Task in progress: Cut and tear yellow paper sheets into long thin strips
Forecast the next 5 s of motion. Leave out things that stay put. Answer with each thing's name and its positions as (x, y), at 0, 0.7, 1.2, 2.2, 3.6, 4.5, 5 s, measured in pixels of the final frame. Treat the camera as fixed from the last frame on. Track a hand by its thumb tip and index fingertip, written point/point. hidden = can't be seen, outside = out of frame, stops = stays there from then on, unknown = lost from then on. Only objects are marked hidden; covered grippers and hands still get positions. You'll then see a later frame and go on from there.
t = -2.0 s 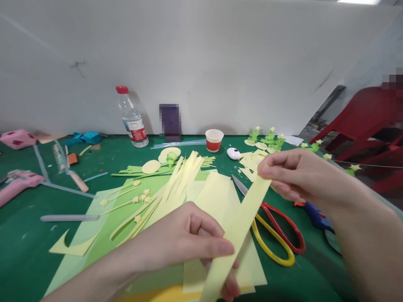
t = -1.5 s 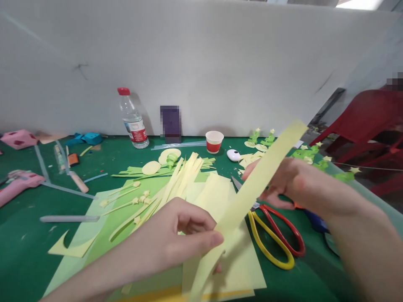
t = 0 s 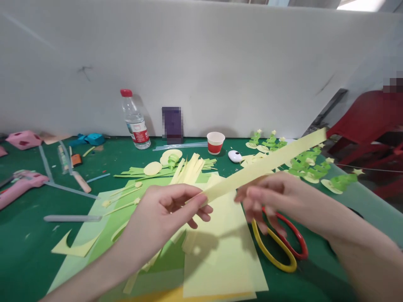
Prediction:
long folded yellow paper strip: (224, 186) (221, 218) (220, 220) (234, 219) (221, 234) (217, 221) (222, 221)
left hand: (210, 199)/(212, 215) (213, 220)/(219, 232) (208, 222)/(218, 229) (215, 221)/(218, 232) (213, 238)/(207, 260) (207, 225)/(210, 241) (200, 233)/(213, 237)
right hand: (236, 204)/(248, 225) (228, 214)/(221, 227) (229, 218)/(227, 241) (227, 214)/(225, 228) (232, 239)/(229, 248) (222, 220)/(221, 230) (222, 221)/(221, 230)

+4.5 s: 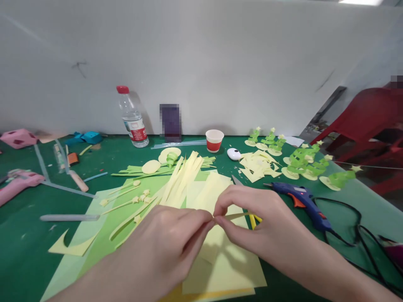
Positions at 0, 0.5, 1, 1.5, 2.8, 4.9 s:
long folded yellow paper strip: (215, 218) (220, 219) (200, 202) (209, 210) (208, 216) (229, 199)
left hand: (205, 222)/(208, 238) (198, 230)/(211, 235) (186, 205)/(185, 221) (199, 211)/(199, 231) (200, 217)/(195, 243) (185, 194)/(188, 205)
right hand: (220, 217)/(219, 227) (220, 218)/(220, 228) (249, 190)/(251, 197) (228, 199)/(223, 202) (222, 212)/(213, 214) (253, 203)/(254, 216)

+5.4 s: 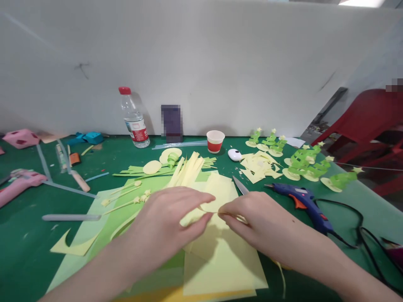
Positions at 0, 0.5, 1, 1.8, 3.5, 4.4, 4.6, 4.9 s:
long folded yellow paper strip: (218, 213) (220, 208) (226, 206) (239, 229) (213, 188) (206, 215) (219, 209) (216, 218)
left hand: (206, 211)/(212, 208) (200, 201)/(201, 212) (186, 191)/(188, 198) (204, 198)/(208, 199) (174, 214)/(209, 206) (212, 212)/(218, 208) (207, 211)/(214, 211) (206, 221)/(216, 215)
right hand: (227, 212)/(238, 234) (226, 212)/(250, 235) (232, 210)/(253, 236) (204, 214)/(214, 219) (239, 178)/(250, 213) (221, 217)/(231, 225) (226, 211)/(222, 205) (225, 211)/(218, 218)

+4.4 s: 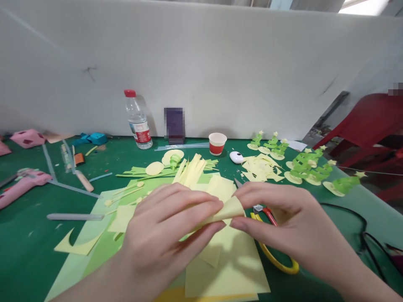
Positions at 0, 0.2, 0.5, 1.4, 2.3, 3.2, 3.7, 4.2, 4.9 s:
long folded yellow paper strip: (211, 216) (224, 210) (221, 219) (208, 235) (225, 233) (227, 217) (264, 204) (243, 221) (250, 220)
left hand: (217, 213)/(222, 210) (213, 212)/(219, 212) (211, 222)/(220, 217) (222, 224)/(226, 252) (220, 240)/(213, 280) (209, 213)/(218, 220) (188, 179)/(190, 186) (217, 215)/(223, 224) (208, 212)/(213, 223)
right hand: (226, 218)/(236, 226) (231, 213)/(227, 206) (230, 213)/(223, 219) (225, 207)/(231, 223) (229, 224)/(226, 233) (226, 210)/(225, 222) (250, 196)/(248, 208) (236, 214)/(231, 226) (238, 212)/(235, 223)

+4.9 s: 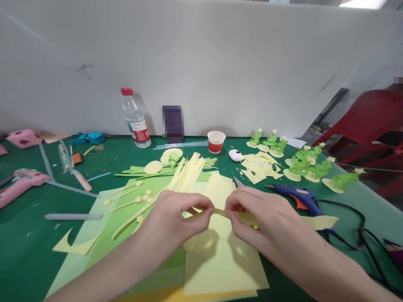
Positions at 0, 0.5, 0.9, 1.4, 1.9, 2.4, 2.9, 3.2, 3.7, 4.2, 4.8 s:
long folded yellow paper strip: (249, 218) (262, 202) (218, 203) (222, 214) (212, 197) (217, 220) (218, 218) (208, 208) (216, 222) (202, 208) (209, 202)
left hand: (206, 210)/(211, 221) (199, 182)/(204, 181) (216, 205)/(219, 221) (217, 213)/(228, 237) unknown
right hand: (236, 210)/(234, 222) (251, 194)/(252, 207) (224, 202)/(222, 206) (225, 211)/(227, 220) (254, 196)/(259, 206) (231, 221)/(233, 230) (250, 210)/(257, 219) (264, 196)/(276, 209) (222, 219)/(222, 228) (250, 204)/(256, 214) (216, 199)/(208, 197)

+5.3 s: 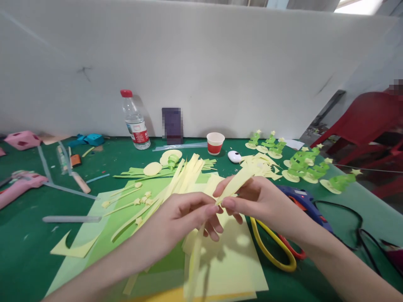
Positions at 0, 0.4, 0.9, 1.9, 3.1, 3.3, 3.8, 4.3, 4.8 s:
long folded yellow paper strip: (214, 207) (211, 227) (206, 239) (210, 192) (258, 193) (235, 195) (224, 206) (221, 245) (229, 245)
left hand: (217, 206)/(225, 227) (212, 203)/(221, 224) (221, 218)/(200, 230) (208, 207)/(215, 181) (199, 206)/(202, 210) (220, 210)/(219, 183) (221, 216)/(227, 206) (238, 232)/(238, 252) (222, 216)/(224, 225)
right hand: (215, 203)/(216, 207) (221, 209)/(223, 215) (224, 186)/(236, 193) (224, 190)/(224, 204) (295, 143)/(298, 147) (261, 161)/(261, 162) (229, 174)/(225, 170) (236, 169)/(238, 175) (221, 204)/(229, 214)

